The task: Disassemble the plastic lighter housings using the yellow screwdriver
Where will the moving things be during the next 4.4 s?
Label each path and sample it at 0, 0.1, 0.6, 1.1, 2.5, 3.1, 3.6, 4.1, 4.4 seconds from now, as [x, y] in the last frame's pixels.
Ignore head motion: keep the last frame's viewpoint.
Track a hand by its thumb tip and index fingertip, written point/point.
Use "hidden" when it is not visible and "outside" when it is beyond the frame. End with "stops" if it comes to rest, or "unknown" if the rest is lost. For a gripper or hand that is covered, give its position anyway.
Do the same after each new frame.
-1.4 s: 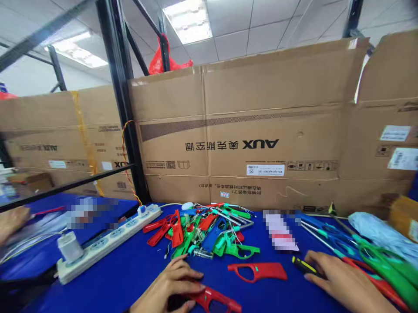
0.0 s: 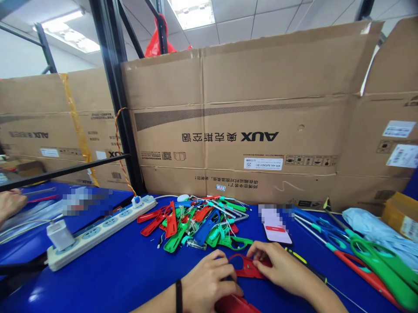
red lighter housing half: [235, 305] [236, 305] [228, 303] [221, 310] outside stops
red lighter housing half: [250, 268] [248, 265] [241, 268] [234, 267] stops
metal lighter nozzle with white wires: hidden hidden hidden hidden hidden hidden [233, 222] [242, 225] [245, 224]
left hand: outside/[244, 295] outside/[240, 296] [214, 308]/[215, 287] [202, 226]/[205, 218] [213, 219]/[220, 220] [227, 220]/[228, 223] [230, 213]/[232, 216] [240, 219]/[241, 214] [240, 220]/[244, 218]
right hand: [258, 261]/[249, 259] [258, 260]/[249, 258] [242, 281]/[234, 264] outside/[231, 278] [243, 249]/[240, 254] [248, 241]/[248, 249] [242, 247]/[237, 241] [248, 243]/[242, 239] [254, 229]/[249, 229]

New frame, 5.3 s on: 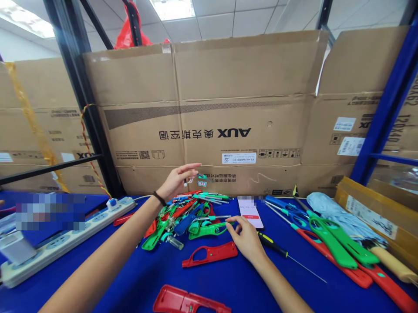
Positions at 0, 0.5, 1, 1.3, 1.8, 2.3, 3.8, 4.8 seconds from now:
red lighter housing half: [191, 302] [191, 302] [191, 302] [191, 302] [191, 302] [197, 285] [210, 267] [209, 275]
metal lighter nozzle with white wires: [223, 217] [208, 237] [205, 251] [204, 253] [206, 262] [214, 247] [233, 231] [234, 228]
left hand: [199, 174]/[203, 167] [193, 253]/[205, 237] [181, 266]/[190, 255] [180, 257]/[187, 250] [191, 263]/[197, 253] [186, 296]/[194, 256] [190, 252]/[203, 252] [188, 279]/[189, 254]
right hand: [226, 222]/[226, 222] [218, 241]/[207, 233] [208, 254]/[202, 249] [209, 256]/[202, 251] [200, 276]/[201, 267] [212, 247]/[207, 254] [228, 231]/[229, 238] [227, 228]/[230, 235]

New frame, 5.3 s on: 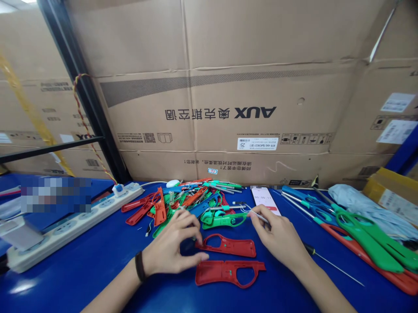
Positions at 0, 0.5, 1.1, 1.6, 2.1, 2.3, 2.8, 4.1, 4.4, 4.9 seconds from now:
red lighter housing half: [227, 246] [227, 246] [226, 235] [228, 240] stops
metal lighter nozzle with white wires: [256, 215] [250, 232] [248, 230] [249, 229] [256, 221] [248, 235] [248, 234] [251, 249] [250, 249] [247, 264]
left hand: [205, 251]/[201, 246] [168, 209]/[175, 212] [180, 206]/[181, 207] [176, 206]/[185, 202] [188, 214]/[192, 207] [188, 212]/[192, 202] [220, 209]/[228, 201] [189, 200]/[188, 196] [181, 189]/[181, 185] [164, 190]/[164, 187]
right hand: [251, 215]/[253, 222] [243, 248]/[252, 244] [245, 240]/[252, 237] [249, 237]/[251, 235] [252, 231]/[253, 227] [246, 243]/[245, 236] [244, 236]/[250, 239] [242, 245]/[250, 251] [240, 245]/[250, 251] [239, 283]/[248, 261]

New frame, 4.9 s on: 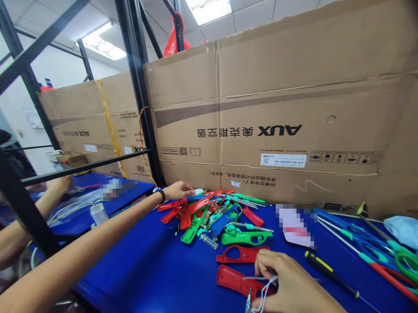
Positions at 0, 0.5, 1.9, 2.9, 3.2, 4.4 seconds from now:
red lighter housing half: [243, 283] [243, 256] [258, 254] stops
red lighter housing half: [242, 255] [243, 244] [250, 234] stops
red lighter housing half: [168, 206] hidden [255, 284] [247, 283] [248, 287] [245, 279]
metal lighter nozzle with white wires: [269, 283] [269, 266] [280, 247] [290, 299] [290, 303] [296, 306]
right hand: [260, 301]/[270, 280] [262, 264]/[270, 267] [265, 241]/[270, 249] [275, 289]/[280, 308] [271, 287]/outside [273, 292]/[273, 300]

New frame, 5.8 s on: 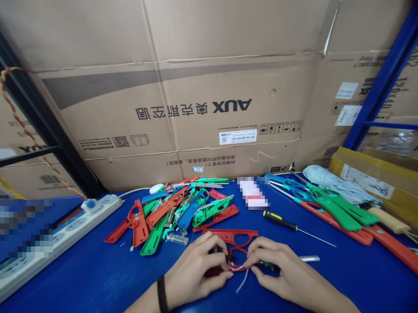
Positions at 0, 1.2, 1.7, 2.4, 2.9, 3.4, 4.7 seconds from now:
red lighter housing half: [222, 265] [230, 262] stops
metal lighter nozzle with white wires: [268, 263] [269, 256] [272, 256] [275, 259] [268, 261] [262, 262] [262, 262]
left hand: [230, 275]/[227, 275] [230, 272]/[237, 268] [228, 270]/[236, 270] [228, 270]/[236, 272] [230, 272]/[237, 266] [230, 272]/[239, 263] [230, 272]/[231, 256]
right hand: [257, 267]/[245, 271] [267, 262]/[262, 258] [274, 261]/[268, 255] [271, 259]/[268, 260] [270, 262]/[265, 265] [273, 266]/[259, 266] [269, 269]/[261, 269]

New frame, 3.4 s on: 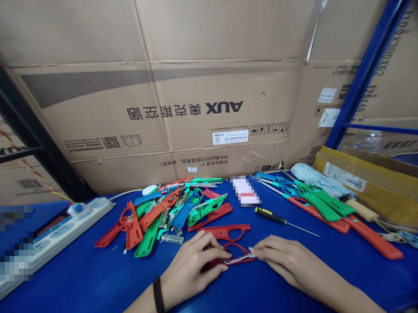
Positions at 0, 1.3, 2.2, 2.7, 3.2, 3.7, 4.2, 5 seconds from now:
red lighter housing half: [225, 257] [223, 255] [224, 256] [216, 260] [222, 256] [223, 252] [225, 251] [227, 249]
metal lighter nozzle with white wires: [255, 255] [255, 255] [271, 248] [265, 250] [262, 248] [258, 249] [256, 249] [263, 247]
left hand: [225, 266]/[233, 258] [225, 267]/[225, 251] [221, 268]/[228, 249] [223, 272]/[222, 250] [224, 271]/[227, 263] [221, 260]/[228, 257] [222, 263]/[231, 257] [222, 265]/[234, 258]
right hand: [265, 258]/[252, 259] [261, 261]/[254, 262] [262, 268]/[249, 249] [246, 257]/[233, 252] [240, 261]/[231, 263] [240, 253]/[237, 256] [242, 253]/[239, 256] [242, 249]/[236, 254]

